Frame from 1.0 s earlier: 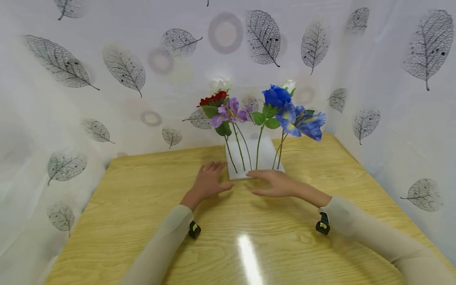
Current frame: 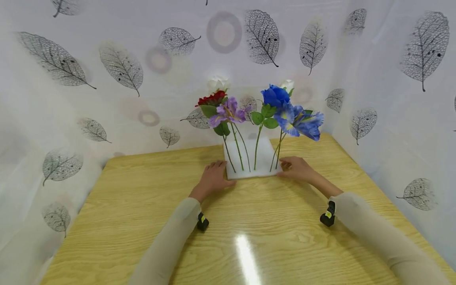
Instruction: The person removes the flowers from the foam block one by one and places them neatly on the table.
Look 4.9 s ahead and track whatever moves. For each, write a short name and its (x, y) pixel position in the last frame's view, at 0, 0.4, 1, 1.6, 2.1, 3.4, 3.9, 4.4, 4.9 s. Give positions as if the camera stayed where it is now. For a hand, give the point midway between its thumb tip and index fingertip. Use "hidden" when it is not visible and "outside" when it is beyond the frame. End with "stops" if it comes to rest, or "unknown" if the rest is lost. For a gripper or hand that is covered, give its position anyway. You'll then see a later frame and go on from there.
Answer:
white foam block: (252, 158) (252, 158) (247, 160) (224, 165) (204, 169) (188, 170) stops
small white rosebud with leaves: (281, 128) (281, 128) (277, 129) (253, 131) (230, 135) (210, 136) stops
blue and yellow iris: (286, 133) (286, 133) (282, 134) (253, 139) (228, 145) (206, 147) stops
blue rose with leaves: (264, 121) (263, 121) (259, 123) (231, 125) (205, 129) (180, 130) stops
left hand: (231, 172) (230, 171) (225, 173) (202, 179) (181, 184) (165, 182) (169, 181) stops
right hand: (278, 168) (274, 170) (270, 172) (248, 172) (230, 175) (212, 175) (213, 163) stops

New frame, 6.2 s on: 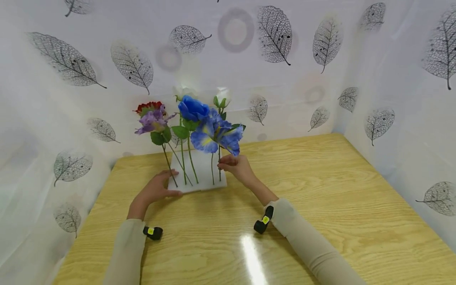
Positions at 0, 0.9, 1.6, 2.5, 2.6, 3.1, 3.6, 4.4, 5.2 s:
small white rosebud with leaves: (221, 135) (222, 131) (234, 130) (241, 153) (241, 154) (239, 160) (237, 163) (235, 165) (236, 167)
right hand: (218, 164) (221, 161) (234, 158) (245, 175) (244, 176) (242, 182) (242, 186) stops

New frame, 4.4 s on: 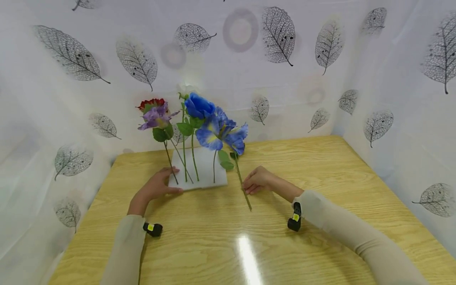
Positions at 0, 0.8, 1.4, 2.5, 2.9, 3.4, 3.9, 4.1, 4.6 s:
right hand: (242, 186) (242, 186) (242, 185) (217, 166) (215, 167) stops

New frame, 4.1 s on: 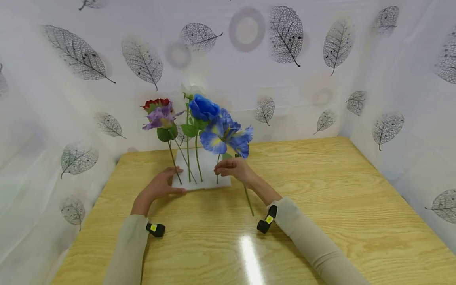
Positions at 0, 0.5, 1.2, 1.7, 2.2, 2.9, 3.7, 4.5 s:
blue and yellow iris: (221, 148) (220, 146) (220, 148) (222, 147) (224, 144) (226, 148) (225, 139) (216, 134)

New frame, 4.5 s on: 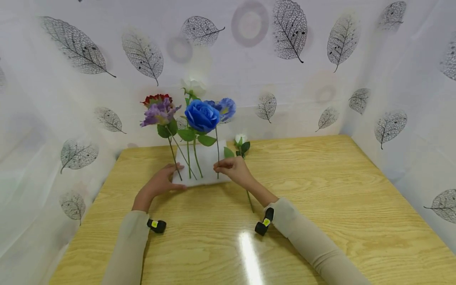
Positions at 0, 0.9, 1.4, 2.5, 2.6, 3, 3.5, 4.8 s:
blue and yellow iris: (217, 131) (219, 134) (214, 128) (227, 128) (230, 128) (223, 126) (234, 128) (261, 141)
right hand: (214, 168) (213, 166) (213, 164) (216, 161) (217, 161) (218, 158) (228, 158) (261, 174)

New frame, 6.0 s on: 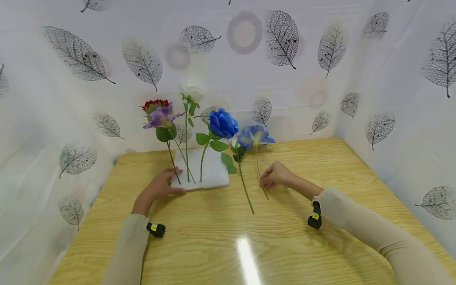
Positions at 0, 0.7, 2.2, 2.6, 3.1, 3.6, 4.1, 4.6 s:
right hand: (260, 182) (258, 184) (249, 171) (230, 164) (209, 168) (202, 170) stops

